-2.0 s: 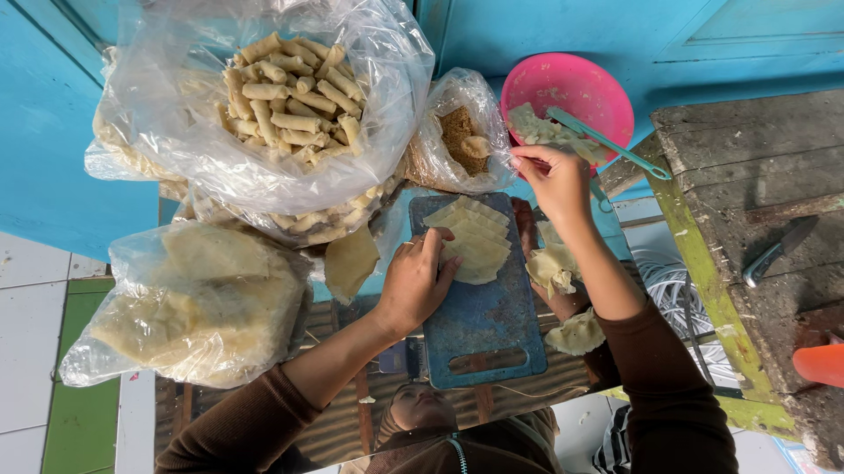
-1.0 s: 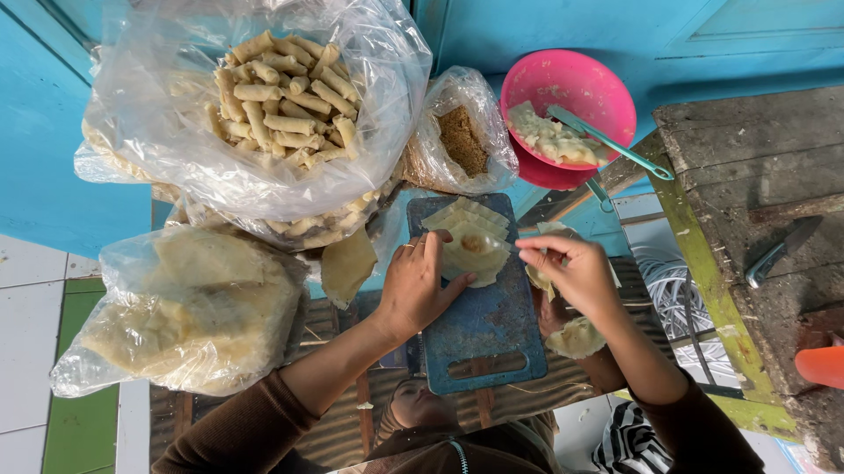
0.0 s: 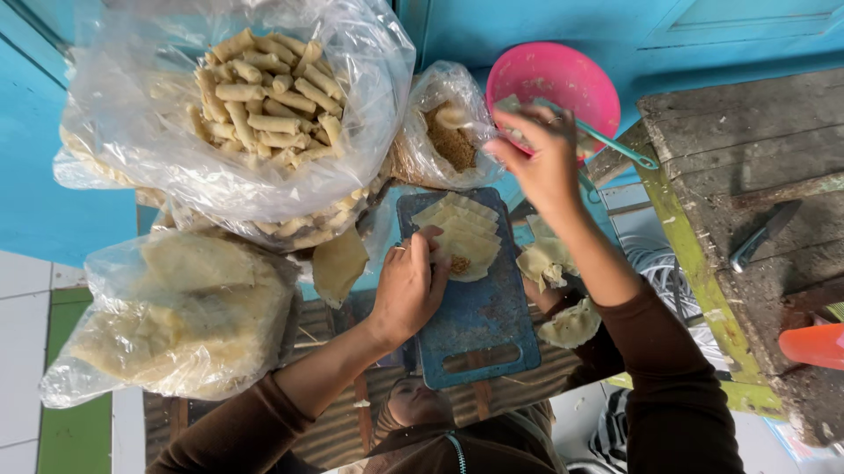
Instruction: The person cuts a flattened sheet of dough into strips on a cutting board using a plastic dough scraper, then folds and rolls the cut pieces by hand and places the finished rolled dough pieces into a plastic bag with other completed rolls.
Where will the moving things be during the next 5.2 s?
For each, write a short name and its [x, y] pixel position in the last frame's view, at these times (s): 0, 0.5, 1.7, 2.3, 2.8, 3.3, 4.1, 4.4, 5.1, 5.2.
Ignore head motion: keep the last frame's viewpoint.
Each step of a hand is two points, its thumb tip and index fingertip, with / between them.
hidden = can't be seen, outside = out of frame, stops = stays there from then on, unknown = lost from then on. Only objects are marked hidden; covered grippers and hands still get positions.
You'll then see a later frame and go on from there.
clear plastic spoon: [467, 121] [451, 142] stops
left hand: [449, 262]/[440, 233] [452, 285]/[442, 247] [443, 277]/[445, 268] [460, 285]/[441, 266] [451, 268]/[442, 263] [448, 261]/[439, 258] [455, 268]/[444, 261] [445, 278]/[442, 263] [448, 263]/[441, 254] [446, 256]/[438, 251]
right hand: [489, 148]/[501, 116] [485, 255]/[496, 243] [476, 275]/[461, 253] [473, 265]/[469, 251] [468, 280]/[467, 258] [466, 261]/[468, 253] [467, 261]/[463, 253] [467, 275]/[460, 256] [463, 256]/[461, 252] [463, 254]/[464, 247]

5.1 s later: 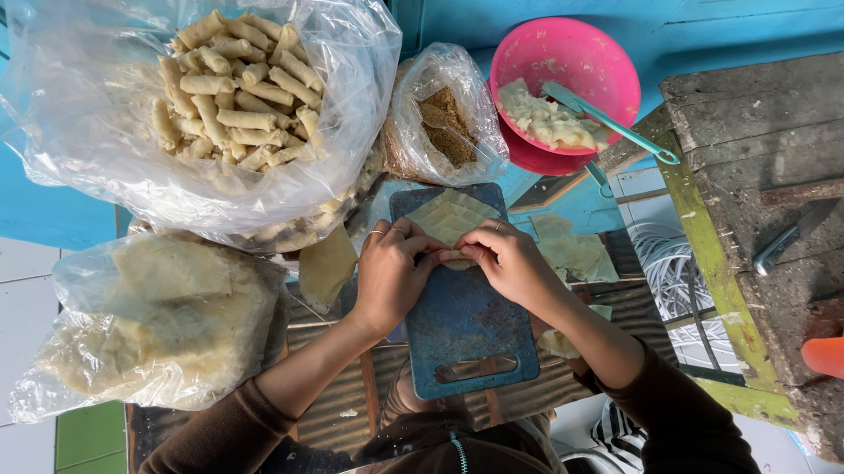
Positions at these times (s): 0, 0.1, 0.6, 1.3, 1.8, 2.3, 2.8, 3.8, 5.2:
clear plastic spoon: [447, 133] [447, 133] [447, 133] [447, 133] [447, 133] [457, 130] [469, 127] [495, 235] [453, 132]
thin dough wrapper: [454, 254] [454, 251] [454, 248] [449, 232] [477, 76] hidden hidden hidden hidden
left hand: [448, 258]/[441, 248] [447, 251]/[438, 245] [447, 251]/[439, 243] [438, 247]/[423, 233] [452, 243]/[439, 237] [451, 243]/[445, 229] [446, 244]/[439, 226] [471, 263]/[441, 217] [451, 262]/[442, 228]
right hand: [465, 250]/[463, 245] [464, 248]/[466, 241] [463, 249]/[464, 238] [486, 244]/[455, 214] [507, 85]/[513, 70] [461, 129]/[473, 126] [482, 130]/[482, 120] [541, 253]/[535, 241] [485, 244]/[499, 230]

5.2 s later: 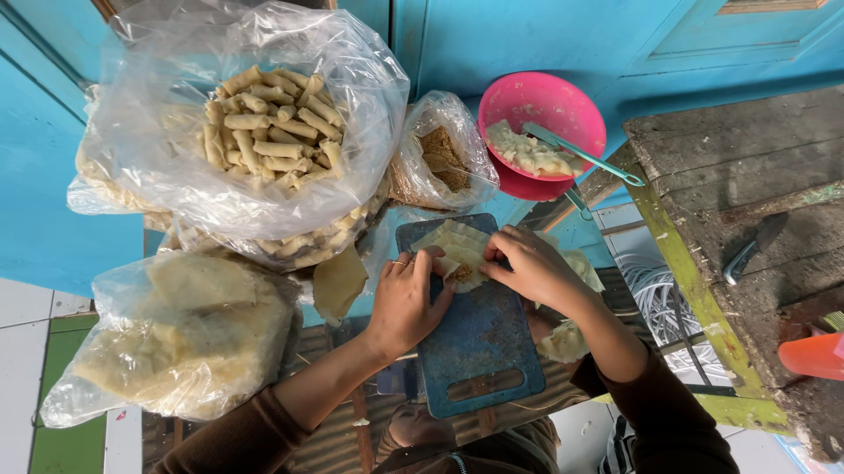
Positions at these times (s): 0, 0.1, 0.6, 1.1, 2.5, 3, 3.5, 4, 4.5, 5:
thin dough wrapper: [460, 269] [459, 269] [456, 277] [451, 269] [453, 263] [450, 265] [447, 259] [451, 240] [510, 60] [289, 102]
left hand: [450, 287]/[440, 254] [448, 291]/[440, 263] [441, 298]/[448, 286] [444, 277]/[441, 274] [444, 264]/[437, 259] [443, 264]/[436, 259] [440, 257]/[433, 254] [434, 260]/[429, 243] [442, 255]/[432, 245] [448, 256]/[438, 244]
right hand: [480, 269]/[492, 256] [481, 270]/[490, 258] [463, 281]/[464, 266] [462, 287]/[460, 278] [461, 262]/[459, 255] [458, 262]/[460, 253] [465, 267]/[456, 253] [466, 240]/[454, 218] [513, 97]/[529, 86] [463, 169]/[470, 147]

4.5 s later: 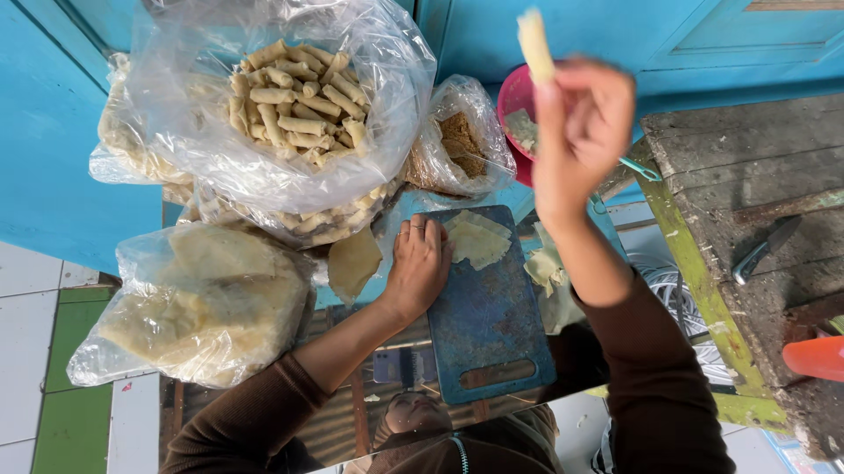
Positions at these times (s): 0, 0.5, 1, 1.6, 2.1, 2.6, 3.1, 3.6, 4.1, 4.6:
clear plastic spoon: [466, 154] [478, 157] [474, 163] [483, 155] [495, 222] [497, 249] [499, 245] [473, 151] [464, 166] [464, 166]
thin dough wrapper: [535, 46] [312, 79] stops
left hand: [452, 242]/[442, 232] [458, 243]/[449, 231] [450, 246]/[442, 228] [449, 247]/[441, 228] [467, 262]/[444, 228] [471, 264]/[446, 227] [473, 263]/[448, 225] [454, 254]/[451, 227] [457, 266]/[453, 231] [451, 261]/[452, 233]
right hand: [537, 84]/[553, 74] [478, 157]/[487, 135] [480, 164]/[483, 151] [503, 157]/[501, 146] [535, 234]/[532, 221] [539, 259]/[537, 248] [542, 256]/[543, 241] [497, 155]/[505, 132] [492, 251]/[502, 240] [475, 252]/[474, 237]

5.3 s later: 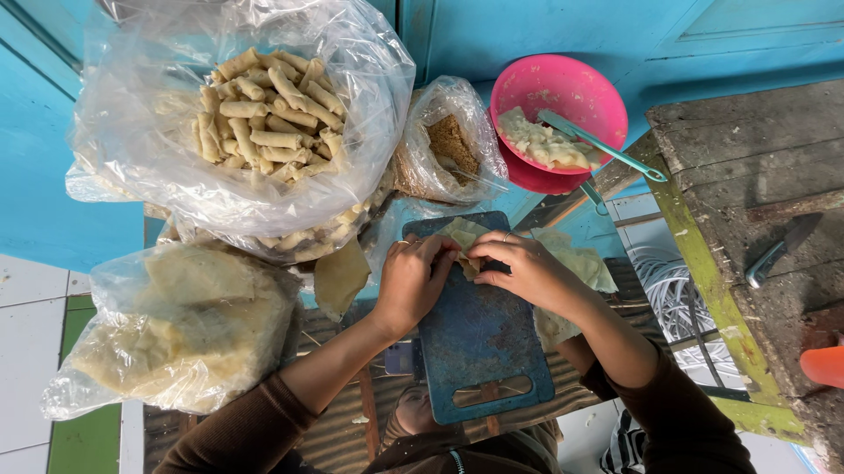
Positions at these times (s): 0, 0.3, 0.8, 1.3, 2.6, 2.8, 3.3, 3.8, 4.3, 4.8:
thin dough wrapper: [466, 258] [463, 254] [465, 253] [465, 249] [457, 246] [457, 246] [457, 239] [456, 225] [484, 223] [342, 62]
left hand: [453, 253]/[453, 251] [452, 249]/[451, 245] [451, 248]/[447, 241] [455, 252]/[454, 245] [453, 249]/[446, 243] [454, 256]/[446, 246] [451, 243]/[444, 237] [447, 223]/[434, 219] [445, 237]/[432, 230] [450, 230]/[437, 214]
right hand: [476, 283]/[470, 256] [476, 266]/[472, 249] [480, 251]/[474, 244] [480, 258]/[475, 250] [468, 259]/[464, 244] [468, 247]/[462, 238] [472, 243]/[464, 230] [488, 231]/[456, 204] [486, 211]/[484, 198] [490, 82]/[470, 47]

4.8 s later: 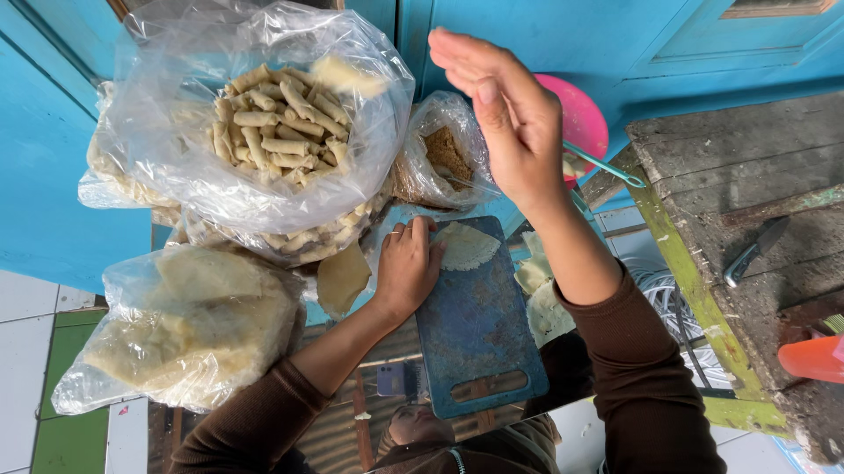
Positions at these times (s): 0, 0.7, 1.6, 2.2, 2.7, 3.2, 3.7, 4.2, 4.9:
clear plastic spoon: [455, 178] [466, 178] [486, 237] [488, 240] [465, 160] [451, 169] stops
left hand: [445, 239]/[432, 223] [444, 242]/[435, 223] [472, 271]/[439, 224] [471, 269]/[438, 226] [441, 255]/[435, 235] [447, 265]/[440, 240] [443, 267]/[439, 240] [445, 263]/[445, 253] [454, 257]/[440, 250]
right hand: [483, 95]/[464, 64] [471, 173]/[469, 165] [516, 241]/[505, 233] [526, 247]/[522, 237] [490, 162]/[493, 142] [486, 253]/[498, 243] [471, 243]/[472, 235] [469, 279]/[463, 259] [456, 253]/[465, 247]

